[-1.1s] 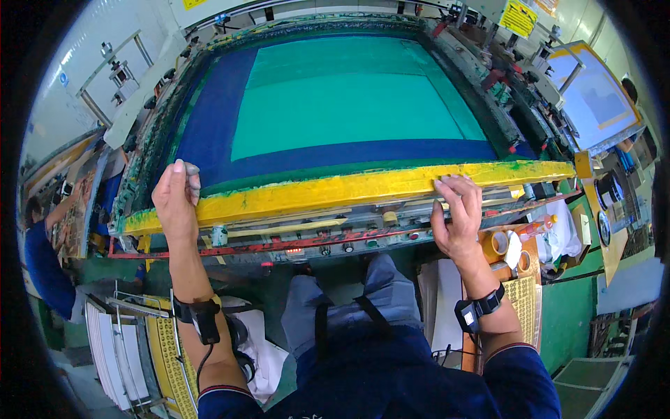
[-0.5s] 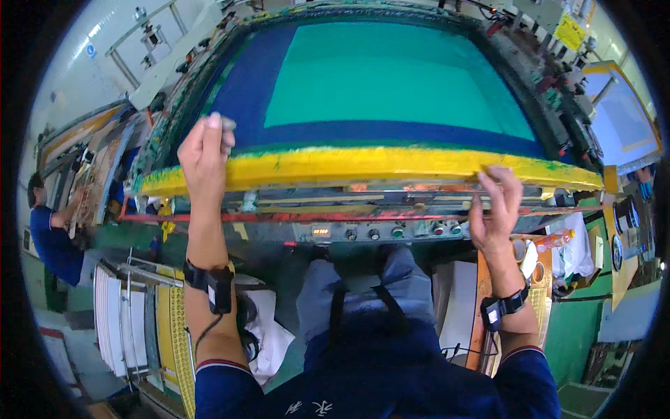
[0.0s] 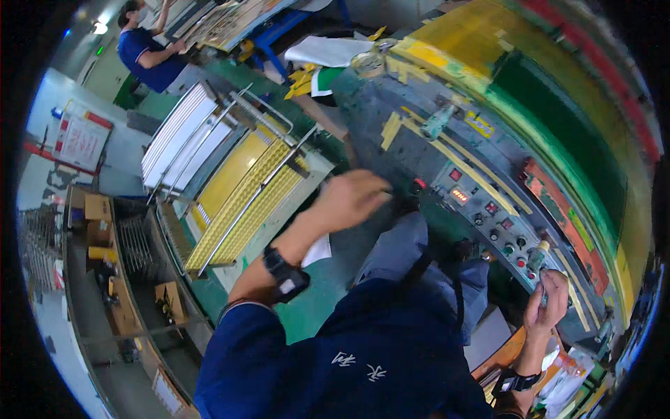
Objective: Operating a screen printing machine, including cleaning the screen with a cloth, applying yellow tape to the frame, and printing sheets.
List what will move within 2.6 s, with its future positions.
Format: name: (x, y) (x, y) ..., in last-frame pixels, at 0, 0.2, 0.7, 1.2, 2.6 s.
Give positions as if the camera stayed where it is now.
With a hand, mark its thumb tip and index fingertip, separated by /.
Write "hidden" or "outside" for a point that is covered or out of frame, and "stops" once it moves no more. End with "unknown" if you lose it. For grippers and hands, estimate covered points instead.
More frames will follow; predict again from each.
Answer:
yellow sheet with printed black pattern: (247, 213) (247, 213) (232, 185) (561, 287) (610, 259)
left hand: (382, 196)/(384, 187) (252, 176)/(246, 167) (179, 183)/(178, 186) (275, 136)/(270, 139) (452, 104)/(459, 108)
right hand: (543, 286)/(545, 276) (532, 274)/(533, 264) (504, 263)/(506, 250) (498, 265)/(512, 230) unknown

